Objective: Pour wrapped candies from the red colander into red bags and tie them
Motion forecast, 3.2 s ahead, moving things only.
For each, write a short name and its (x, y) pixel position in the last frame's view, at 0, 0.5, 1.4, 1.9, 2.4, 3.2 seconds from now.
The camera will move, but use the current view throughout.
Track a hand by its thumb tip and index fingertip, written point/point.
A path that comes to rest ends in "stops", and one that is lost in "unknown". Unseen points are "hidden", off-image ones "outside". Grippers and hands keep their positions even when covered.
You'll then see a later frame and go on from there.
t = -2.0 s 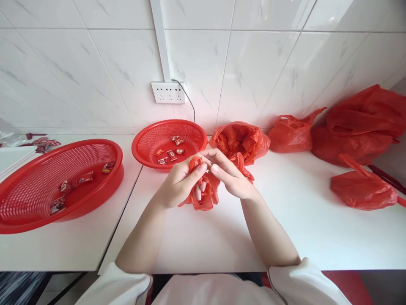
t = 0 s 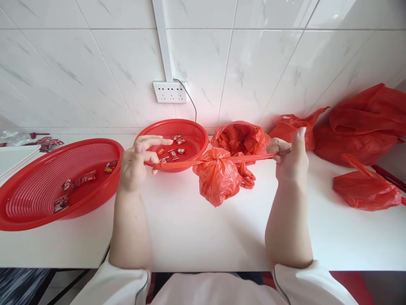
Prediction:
small filled red plastic bag: (217, 176) (214, 183) (287, 182) (327, 171) stops
empty crumpled red plastic bag: (245, 175) (245, 175) (245, 175) (241, 173) (230, 162) (214, 168)
left hand: (137, 142)/(153, 175) (182, 168)/(171, 180) (185, 167)/(185, 170) (192, 169)/(190, 174) (220, 172)/(216, 156) (194, 158)/(186, 167)
right hand: (300, 127)/(279, 158) (237, 160)/(239, 161) (300, 177)/(305, 187) (244, 162)/(245, 166) (233, 164)/(231, 170) (266, 144)/(261, 138)

